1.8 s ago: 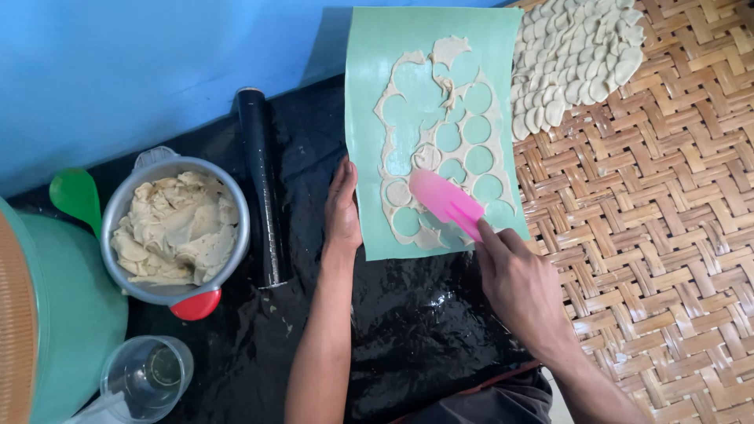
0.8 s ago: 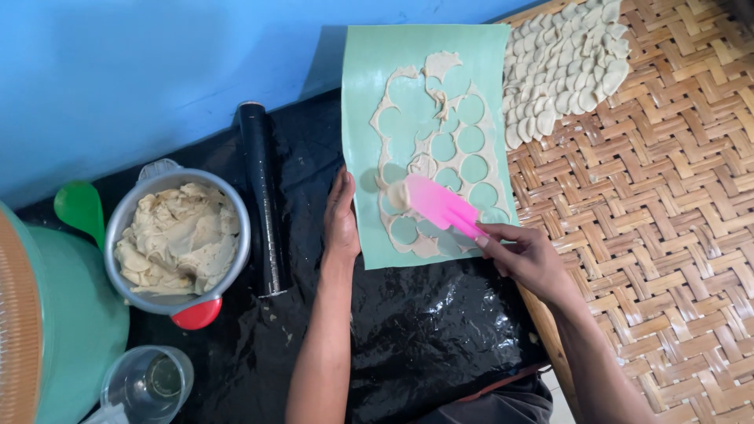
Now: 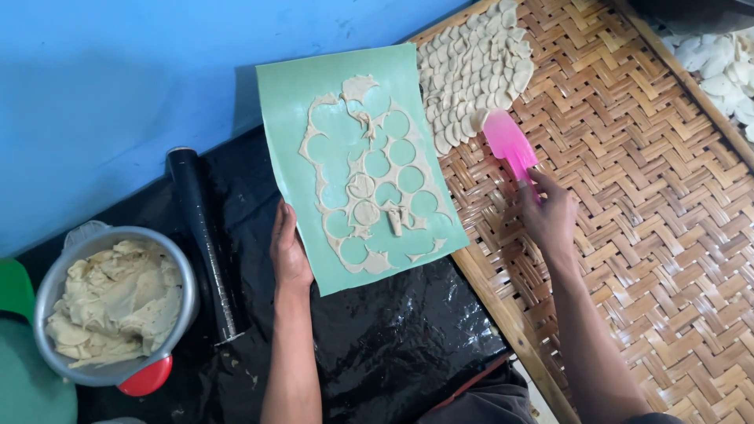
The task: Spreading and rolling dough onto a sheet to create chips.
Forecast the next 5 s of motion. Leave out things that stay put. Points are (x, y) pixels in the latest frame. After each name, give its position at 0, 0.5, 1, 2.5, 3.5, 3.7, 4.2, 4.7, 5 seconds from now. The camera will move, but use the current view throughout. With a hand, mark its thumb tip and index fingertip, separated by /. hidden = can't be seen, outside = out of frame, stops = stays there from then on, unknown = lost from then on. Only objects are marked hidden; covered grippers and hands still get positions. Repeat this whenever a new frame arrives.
pink spatula: (518, 154) (529, 148) (433, 225) (416, 222) (426, 227) (420, 228) (419, 217) (526, 157) (523, 153)
small dough round: (366, 213) (369, 215) (368, 217) (369, 217) (368, 218) (362, 218) (370, 201) (489, 124) (486, 121)
right hand: (522, 184)/(530, 172) (538, 183)/(544, 162) (459, 253)/(457, 232) (441, 246)/(439, 228) (448, 255)/(448, 236) (442, 254)/(443, 236) (451, 251)/(445, 237) (531, 193)/(540, 178) (530, 185)/(538, 172)

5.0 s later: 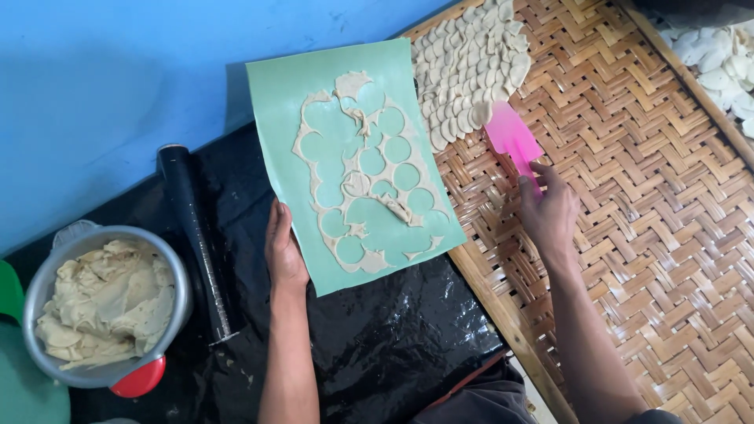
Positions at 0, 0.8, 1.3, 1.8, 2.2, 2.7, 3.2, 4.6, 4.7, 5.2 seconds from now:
pink spatula: (518, 146) (443, 193) (413, 210) (418, 187) (413, 189) (407, 182) (400, 211) (387, 232) (410, 213) (414, 204)
right hand: (525, 179)/(533, 166) (464, 225)/(466, 206) (437, 243)/(440, 226) (439, 221)/(441, 205) (439, 222)/(436, 203) (437, 204)/(432, 190) (432, 236)/(428, 219) (420, 252)/(412, 236) (435, 244)/(434, 224) (432, 232)/(436, 215)

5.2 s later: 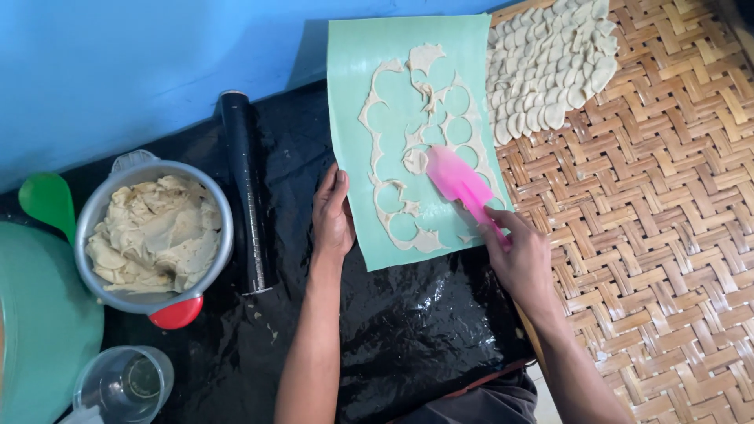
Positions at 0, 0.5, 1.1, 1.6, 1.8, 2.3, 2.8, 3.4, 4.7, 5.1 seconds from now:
green plastic sheet: (416, 141) (416, 141) (415, 139) (416, 143) (416, 146) (377, 192) (362, 221) stops
pink spatula: (469, 192) (478, 182) (605, 154) (613, 166) (627, 160) (551, 209) (519, 272) (484, 262) (520, 315) (439, 321)
beige dough scraps: (424, 150) (427, 151) (434, 152) (435, 156) (434, 158) (390, 200) (375, 230) (371, 229) (377, 244) (370, 246)
small dough round: (416, 161) (431, 153) (587, 108) (569, 124) (569, 124) (569, 124) hidden hidden hidden hidden
left hand: (341, 174)/(351, 153) (343, 173)/(352, 153) (342, 169)/(353, 148) (344, 174)/(354, 153) (344, 177)/(353, 158) (297, 218)/(306, 201) (315, 308)/(260, 283) (326, 345)/(321, 318) (306, 340)/(307, 318) (307, 335)/(306, 313)
right hand: (482, 225)/(489, 208) (501, 226)/(497, 215) (602, 192)/(610, 183) (610, 201)/(625, 193) (626, 201)/(639, 190) (566, 255)/(574, 232) (555, 311)/(554, 288) (511, 290)/(513, 274) (573, 333)/(553, 304) (479, 327)/(459, 307)

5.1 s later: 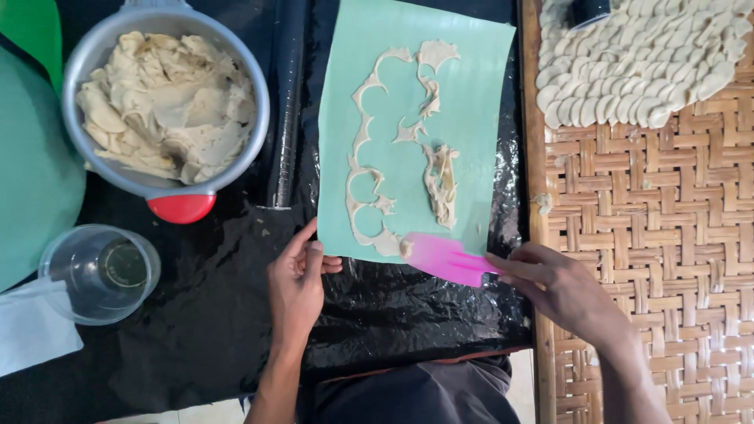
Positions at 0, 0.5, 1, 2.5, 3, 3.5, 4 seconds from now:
pink spatula: (463, 264) (411, 201) (513, 194) (518, 137) (478, 80) (461, 142) (423, 90)
beige dough scraps: (418, 167) (423, 152) (430, 146) (430, 146) (434, 144) (434, 152) (425, 156)
right hand: (504, 280)/(488, 256) (456, 230)/(439, 203) (543, 237)/(521, 236) (550, 179)/(550, 162) (503, 112)/(506, 90) (513, 176)/(495, 143) (457, 109)/(450, 83)

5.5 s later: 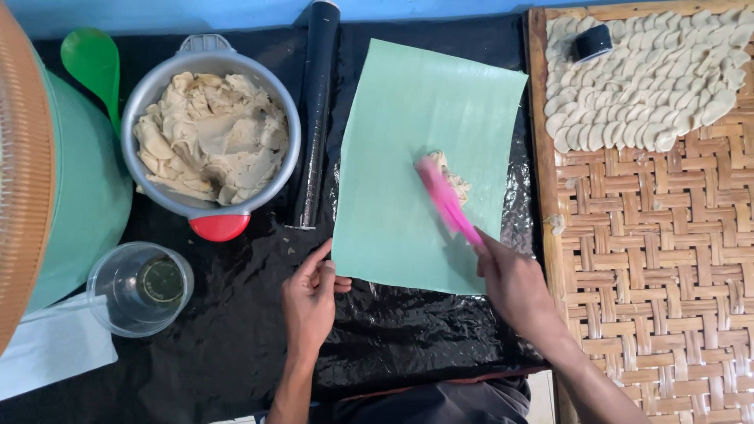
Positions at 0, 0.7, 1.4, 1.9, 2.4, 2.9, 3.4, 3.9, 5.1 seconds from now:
pink spatula: (451, 210) (478, 202) (454, 197) (499, 221) (497, 207) (483, 206) (589, 176) (569, 175) (569, 175)
black rolling pin: (312, 115) (312, 115) (312, 115) (312, 115) (312, 115) (312, 115) (327, 122) (414, 213) (421, 258)
beige dough scraps: (447, 180) (442, 179) (445, 181) (447, 184) (425, 239) stops
left hand: (331, 262)/(334, 241) (340, 272)/(336, 247) (348, 274)/(343, 245) (346, 272)/(343, 245) (347, 271)/(344, 245) (337, 259)/(334, 238) (350, 179)/(305, 147) (364, 237)/(373, 200) (375, 299)/(394, 260)
right hand: (484, 250)/(475, 227) (502, 250)/(502, 224) (466, 269)/(471, 220) (512, 275)/(515, 237) (510, 276)/(517, 228) (497, 251)/(497, 215) (579, 231)/(600, 205) (458, 298)/(424, 268) (477, 275)/(469, 242)

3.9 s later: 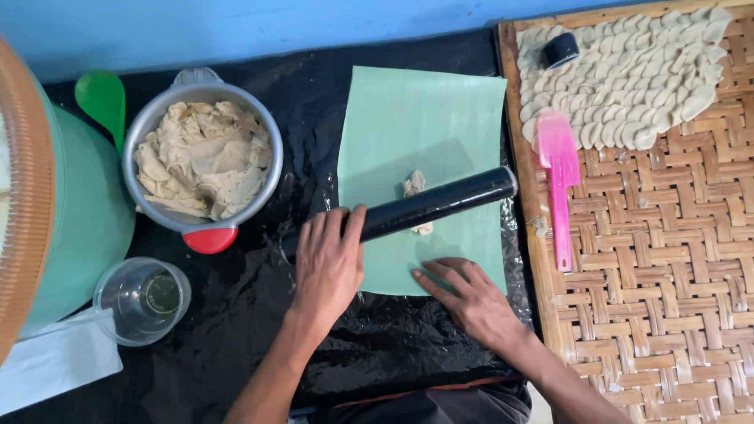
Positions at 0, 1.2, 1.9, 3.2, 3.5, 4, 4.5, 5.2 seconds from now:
black rolling pin: (398, 216) (408, 259) (404, 225) (403, 194) (400, 188) (407, 178) (404, 230) (402, 192)
left hand: (353, 241)/(358, 205) (367, 301)/(383, 262) (375, 247)/(372, 211) (375, 213)/(372, 176) (384, 195)/(368, 153) (394, 176)/(376, 142) (388, 254)/(380, 216) (389, 166)/(363, 121)
right hand: (450, 298)/(414, 269) (468, 275)/(457, 242) (440, 236)/(446, 199) (432, 210)/(439, 160) (432, 179)/(440, 137) (430, 132)/(436, 112) (432, 228)/(441, 196) (425, 151)/(440, 109)

